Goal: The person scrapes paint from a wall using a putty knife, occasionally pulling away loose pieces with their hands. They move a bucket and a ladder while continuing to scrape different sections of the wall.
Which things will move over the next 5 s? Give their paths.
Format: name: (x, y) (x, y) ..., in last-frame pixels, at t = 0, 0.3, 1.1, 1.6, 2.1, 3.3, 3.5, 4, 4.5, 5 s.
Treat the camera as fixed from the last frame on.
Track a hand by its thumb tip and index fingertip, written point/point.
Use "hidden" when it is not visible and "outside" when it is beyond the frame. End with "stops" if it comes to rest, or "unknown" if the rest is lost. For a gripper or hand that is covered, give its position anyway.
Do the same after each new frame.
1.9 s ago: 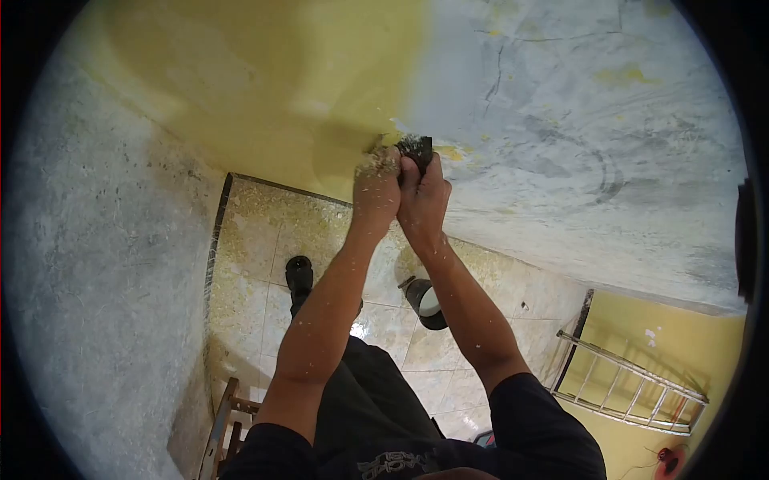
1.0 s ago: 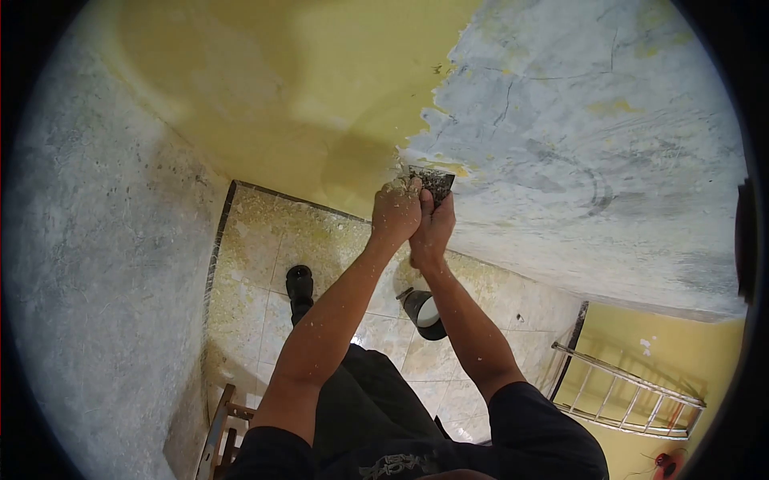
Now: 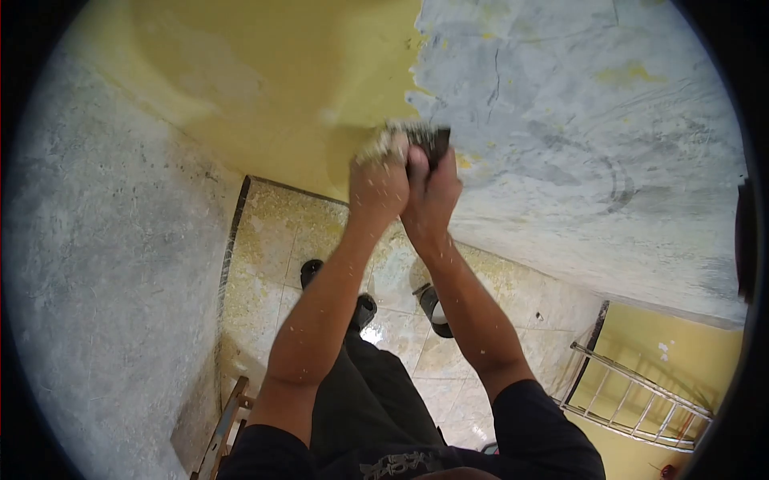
putty knife with wooden handle: (428, 145) (426, 154) (417, 151) (430, 170) (428, 152) (471, 194) (483, 177) (478, 183) (476, 194) (464, 175)
left hand: (406, 156)/(403, 156) (406, 153)/(398, 152) (393, 156)/(388, 155) (409, 165)/(407, 160) (410, 151)/(403, 152) (452, 192)/(445, 196) (462, 184)/(456, 191) (460, 183)/(452, 180) (461, 194)/(454, 192) (447, 179)/(441, 181)
right hand: (416, 150)/(423, 155) (412, 151)/(417, 152) (402, 152)/(404, 156) (419, 160)/(419, 160) (420, 150)/(422, 151) (468, 195)/(462, 190) (477, 183)/(474, 184) (475, 178)/(473, 179) (470, 191)/(468, 190) (453, 179)/(456, 183)

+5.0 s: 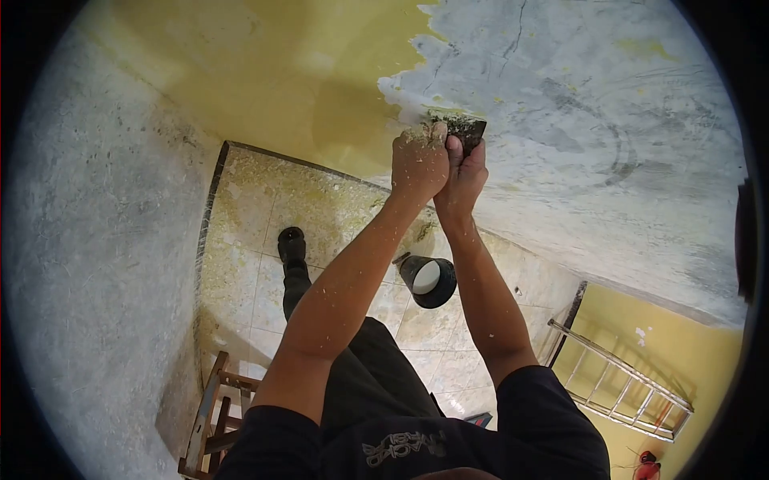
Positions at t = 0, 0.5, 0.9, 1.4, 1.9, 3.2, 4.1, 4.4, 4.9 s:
putty knife with wooden handle: (463, 134) (448, 138) (453, 135) (455, 151) (458, 150) (457, 144) (449, 140) (445, 151) (445, 143)
left hand: (444, 138)/(437, 139) (429, 145)/(424, 144) (432, 139)/(428, 138) (436, 156)/(430, 156) (442, 152)/(436, 154) (439, 146)/(434, 152) (431, 145)/(426, 147) (429, 148)/(423, 149) (427, 136)/(424, 140)
right hand: (452, 137)/(455, 141) (436, 143)/(440, 146) (444, 133)/(443, 136) (445, 153)/(443, 149) (449, 148)/(448, 148) (449, 151)/(450, 157) (440, 146)/(441, 150) (437, 149)/(439, 154) (437, 138)/(438, 140)

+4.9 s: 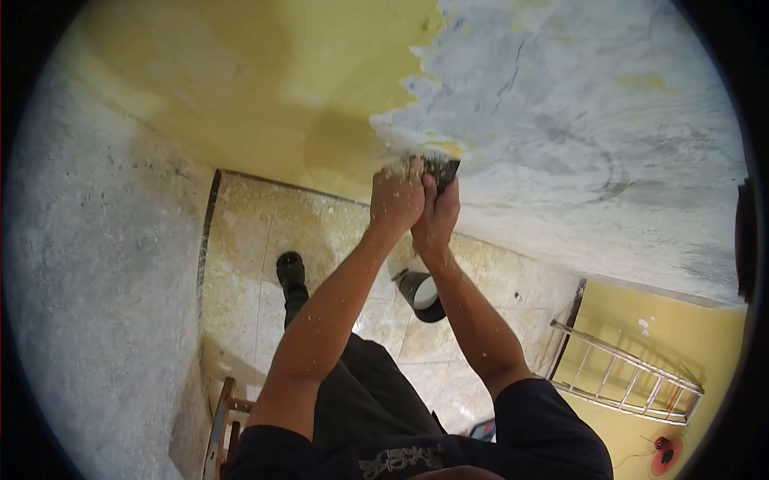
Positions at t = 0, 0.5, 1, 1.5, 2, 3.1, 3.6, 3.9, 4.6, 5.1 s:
putty knife with wooden handle: (439, 173) (435, 177) (444, 172) (443, 179) (467, 201) (426, 207) (419, 170) (412, 173) stops
left hand: (420, 167)/(417, 170) (419, 169)/(416, 172) (427, 172)/(420, 171) (423, 178)/(417, 179) (457, 177)/(453, 194) (417, 201)/(421, 210) (404, 166)/(415, 173) (395, 163)/(408, 169) (393, 162)/(397, 173) (396, 161)/(393, 170)
right hand: (431, 170)/(432, 171) (429, 172)/(429, 170) (436, 174)/(432, 171) (434, 181)/(429, 176) (471, 199)/(464, 197) (423, 207)/(418, 209) (411, 176)/(421, 180) (406, 178)/(415, 180) (399, 177)/(408, 177) (402, 176)/(407, 175)

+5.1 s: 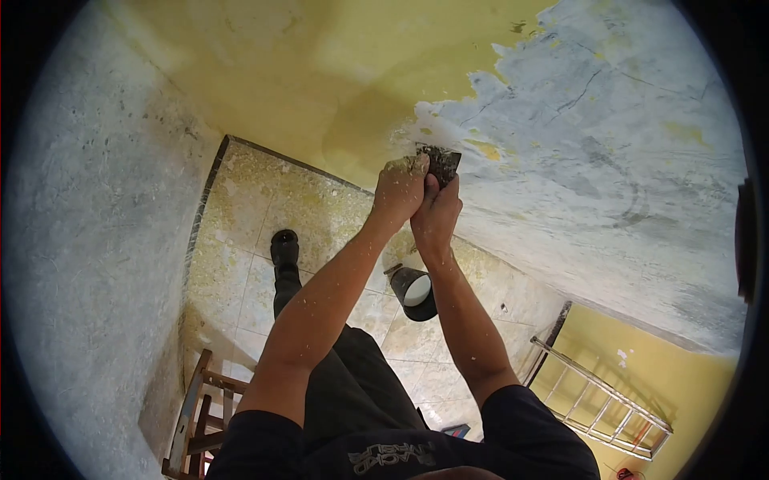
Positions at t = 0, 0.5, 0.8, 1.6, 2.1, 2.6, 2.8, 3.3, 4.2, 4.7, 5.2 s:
putty knife with wooden handle: (439, 168) (437, 160) (442, 153) (474, 149) (441, 148) (433, 137) (433, 141) (430, 138) (432, 134) (447, 129) (438, 135)
left hand: (427, 153)/(421, 162) (425, 148)/(419, 161) (426, 139)/(416, 147) (458, 150)/(438, 153) (421, 153)/(407, 151) (413, 134)/(418, 136) (407, 129)/(404, 138) (411, 126)/(395, 137) (410, 131)/(391, 136) (414, 124)/(398, 125) (415, 134)/(400, 133)
right hand: (432, 169)/(436, 169) (429, 165)/(434, 165) (431, 155)/(434, 154) (467, 156)/(468, 158) (441, 166)/(442, 165) (431, 147)/(426, 155) (436, 142)/(429, 147) (420, 150)/(416, 146) (440, 135)/(426, 129) (453, 133)/(439, 126) (440, 141)/(430, 138)

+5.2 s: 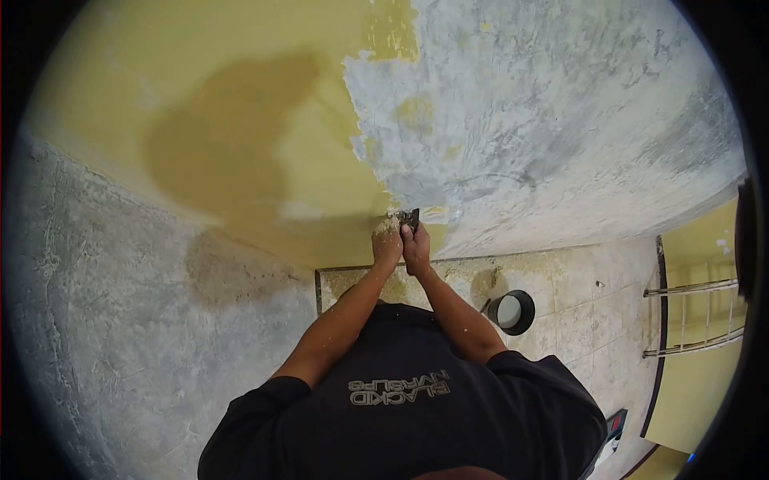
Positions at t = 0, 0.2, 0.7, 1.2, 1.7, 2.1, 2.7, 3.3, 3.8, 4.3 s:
right hand: (405, 225)/(405, 224) (408, 222)/(404, 228) (402, 222)/(403, 225) (402, 226)/(404, 228) (403, 221)/(403, 225) (402, 221)/(404, 224) (406, 217)/(404, 218) (404, 224)/(405, 228) (406, 219)/(406, 223) (399, 205)/(398, 207)

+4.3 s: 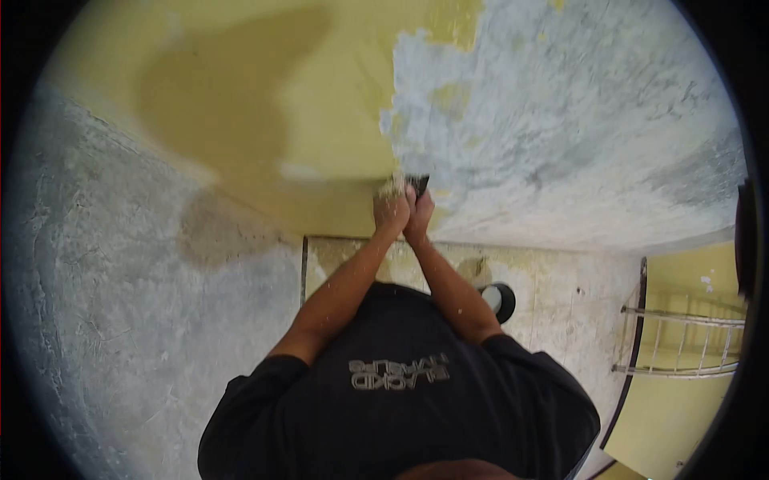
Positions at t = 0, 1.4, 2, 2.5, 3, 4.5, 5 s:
right hand: (408, 183)/(405, 184) (406, 186)/(402, 182) (406, 200)/(404, 204) (411, 201)/(405, 207) (414, 198)/(411, 201) (411, 197)/(408, 203) (413, 191)/(408, 198)

